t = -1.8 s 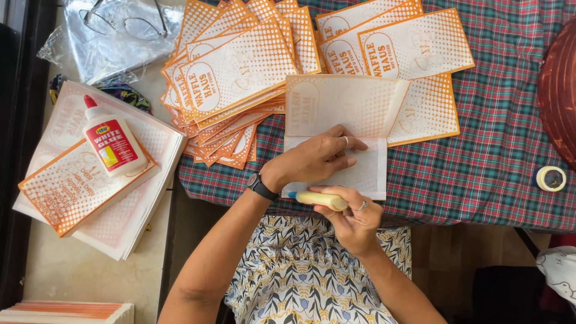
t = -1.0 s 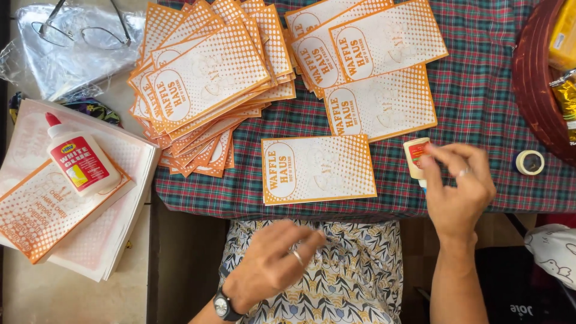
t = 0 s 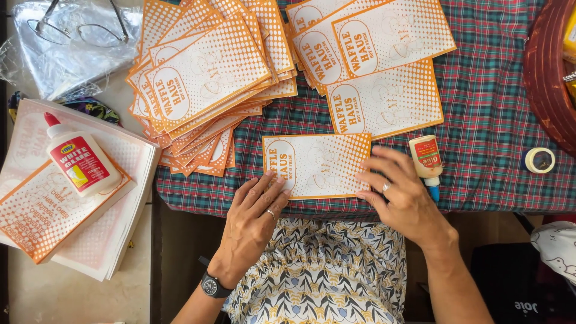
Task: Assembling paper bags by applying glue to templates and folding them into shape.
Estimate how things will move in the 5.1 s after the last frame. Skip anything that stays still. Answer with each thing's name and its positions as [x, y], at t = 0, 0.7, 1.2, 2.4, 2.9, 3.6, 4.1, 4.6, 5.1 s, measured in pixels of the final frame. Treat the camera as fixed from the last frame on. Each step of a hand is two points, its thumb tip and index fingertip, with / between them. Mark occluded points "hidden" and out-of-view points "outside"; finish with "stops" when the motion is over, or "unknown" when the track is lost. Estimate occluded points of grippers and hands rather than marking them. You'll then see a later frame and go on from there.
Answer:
small glue bottle with blue tip: [427, 160] [427, 160] [427, 160] [427, 160] [428, 157] [423, 119] [430, 162] [388, 178] [335, 182]
orange and white paper bag: [317, 166] [316, 163] [338, 157] [210, 64] stops
orange and white paper bag: [385, 101] [385, 101] [385, 101] [329, 148] [329, 145] [331, 143] [332, 148] [330, 141] [323, 137]
left hand: [279, 203]/[290, 189] [290, 166]/[300, 128] [342, 231]/[328, 158] [372, 210]/[363, 206] [358, 158]/[348, 138] [365, 173]/[352, 113] [367, 172]/[352, 115] [360, 134]/[351, 116] [352, 122]/[349, 120]
right hand: [356, 194]/[356, 175] [357, 192]/[361, 133] [403, 141]/[401, 129] [418, 146]/[379, 134] [418, 158]/[434, 140] [411, 121]/[425, 113] [418, 165]/[429, 157] [381, 181]/[390, 170] [340, 185]/[350, 174]

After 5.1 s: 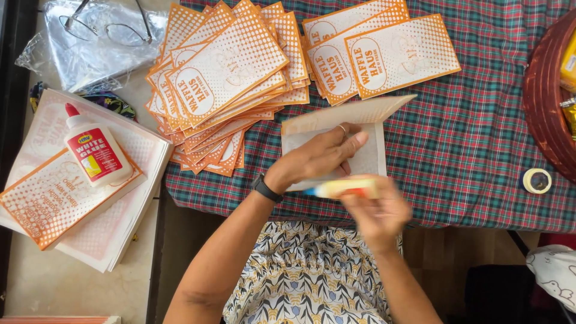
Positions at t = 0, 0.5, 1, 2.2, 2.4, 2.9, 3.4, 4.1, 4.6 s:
small glue bottle with blue tip: [347, 189] [439, 148] [445, 148] [445, 148] [445, 148] [445, 148] [445, 148] [471, 156] [481, 150]
orange and white paper bag: [335, 146] [336, 158] [337, 156] [336, 160] [337, 160] [344, 165] [236, 58] [239, 67] [239, 67]
orange and white paper bag: [402, 56] [402, 56] [402, 56] [402, 56] [402, 56] [408, 58] [363, 158] [367, 133] [375, 149]
left hand: [365, 134]/[359, 132] [329, 207]/[335, 203] [295, 195]/[312, 181] [366, 153]/[369, 130] [294, 151]/[301, 123] [366, 234]/[366, 157] [208, 97]/[228, 52] [369, 171]/[366, 157] [330, 137]/[343, 121]
right hand: [348, 194]/[359, 183] [439, 151]/[443, 139] [383, 190]/[384, 183] [380, 186]/[381, 130] [379, 186]/[382, 127] [413, 89]/[396, 51] [347, 204]/[343, 178] [468, 156]/[472, 147] [469, 153]/[487, 140]

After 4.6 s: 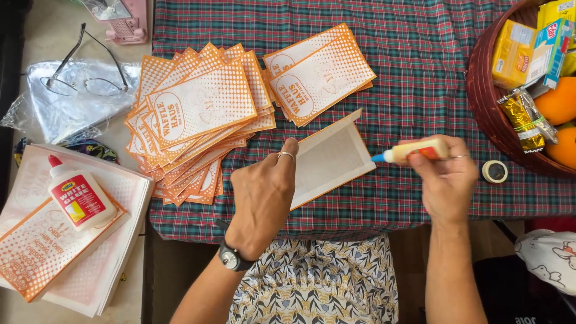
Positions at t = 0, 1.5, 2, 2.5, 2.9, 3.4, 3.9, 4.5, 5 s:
small glue bottle with blue tip: [417, 151] [389, 156] [401, 172] [329, 193] [362, 178] [395, 145] [408, 151] stops
orange and white paper bag: [326, 162] [310, 159] [311, 158] [309, 147] [299, 144] [306, 152] [313, 175] [309, 176] [313, 175]
left hand: [282, 157]/[292, 141] [348, 193]/[332, 127] [346, 181]/[333, 132] [330, 145]/[333, 138] [331, 165]/[334, 157] [338, 195]/[338, 177] [354, 243]/[345, 235] [287, 209]/[290, 203] [283, 197]/[286, 182]
right hand: [413, 154]/[426, 141] [384, 159]/[394, 152] [396, 176]/[408, 168] [325, 197]/[332, 185] [375, 175]/[382, 164] [400, 141]/[388, 120] [379, 161]/[367, 143] [353, 202]/[348, 199] [355, 203]/[349, 196]

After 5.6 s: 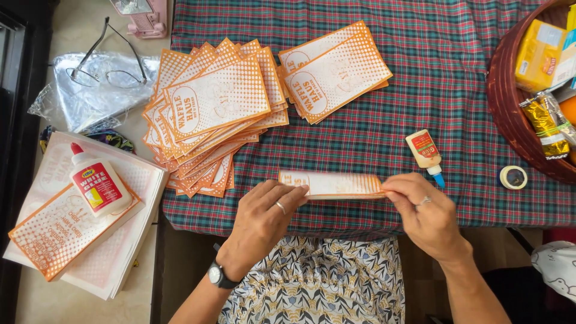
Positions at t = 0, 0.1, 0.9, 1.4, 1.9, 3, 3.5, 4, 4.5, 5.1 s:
small glue bottle with blue tip: [425, 152] [425, 152] [425, 152] [425, 152] [425, 152] [425, 152] [425, 152] [425, 152] [422, 134] [456, 141]
orange and white paper bag: [331, 185] [339, 211] [331, 225] [315, 195] [317, 203] [320, 200] [316, 200] [303, 192] [218, 103] [218, 103]
orange and white paper bag: [339, 76] [339, 76] [339, 76] [339, 76] [339, 76] [339, 76] [339, 76] [339, 83] [336, 145] [340, 144]
left hand: [300, 198]/[311, 190] [304, 206]/[302, 190] [298, 211]/[296, 206] [331, 225]/[327, 212] [338, 241]/[355, 221] [333, 194]/[340, 180] [257, 203]/[259, 167] [261, 184]/[279, 162] [313, 165]/[314, 158] [330, 158]/[319, 165]
right hand: [389, 190]/[382, 188] [391, 202]/[392, 191] [387, 209]/[387, 196] [353, 224]/[353, 220] [388, 213]/[382, 207] [365, 196]/[353, 169] [358, 188]/[356, 165] [362, 100]/[349, 87] [416, 157]/[414, 142] [452, 146]/[468, 137]

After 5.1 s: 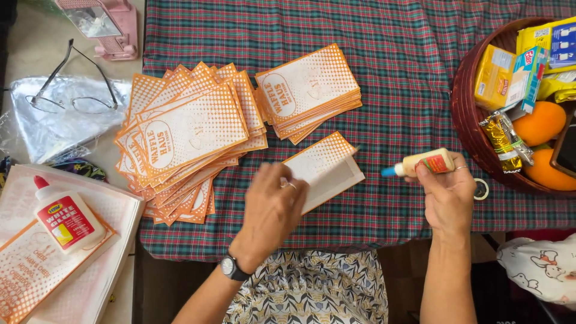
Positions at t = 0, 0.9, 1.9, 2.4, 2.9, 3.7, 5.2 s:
small glue bottle with blue tip: [425, 164] [380, 156] [401, 189] [336, 205] [364, 184] [397, 169] [397, 169]
orange and white paper bag: [317, 173] [309, 176] [310, 176] [308, 177] [303, 179] [306, 188] [305, 179]
left hand: [308, 184]/[298, 190] [324, 178]/[324, 159] [332, 198]/[321, 152] [322, 173]/[319, 166] [316, 179]/[317, 174] [283, 221]/[289, 217] [324, 195]/[317, 192]
right hand: [422, 167]/[436, 157] [375, 156]/[383, 146] [401, 190]/[408, 182] [331, 205]/[340, 195] [374, 179]/[380, 172] [347, 212]/[341, 212] [343, 209]/[344, 160]

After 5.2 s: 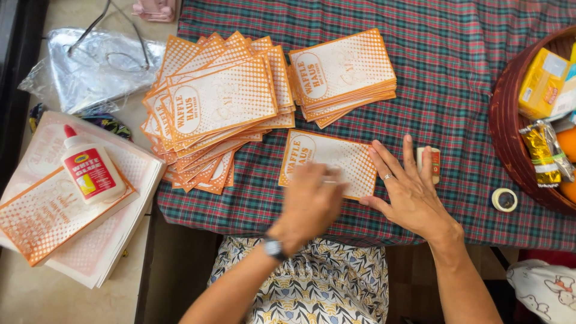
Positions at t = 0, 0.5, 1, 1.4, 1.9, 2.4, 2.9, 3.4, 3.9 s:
small glue bottle with blue tip: [430, 166] [430, 166] [430, 166] [430, 166] [430, 166] [433, 169] [477, 182] [449, 181] [406, 155]
orange and white paper bag: [328, 165] [325, 165] [331, 172] [328, 214] [208, 90] stops
orange and white paper bag: [342, 66] [342, 66] [342, 66] [341, 70] [356, 130] [360, 132] [352, 161] [326, 168] [324, 150]
stack of orange and white bag templates: [343, 77] [343, 77] [343, 77] [341, 80] [357, 130] [397, 122] stops
left hand: [346, 183]/[338, 179] [295, 154]/[293, 138] [364, 241]/[355, 171] [319, 218]/[341, 198] [289, 135]/[256, 96] [351, 167]/[350, 155] [331, 161]/[336, 162] [346, 172]/[362, 146] [351, 176]/[356, 155]
right hand: [361, 201]/[370, 151] [359, 201]/[366, 148] [369, 114]/[363, 97] [327, 64]/[333, 29] [340, 131]/[350, 98] [427, 156]/[447, 140] [499, 179]/[494, 168] [443, 181]/[461, 171] [393, 155]/[411, 145]

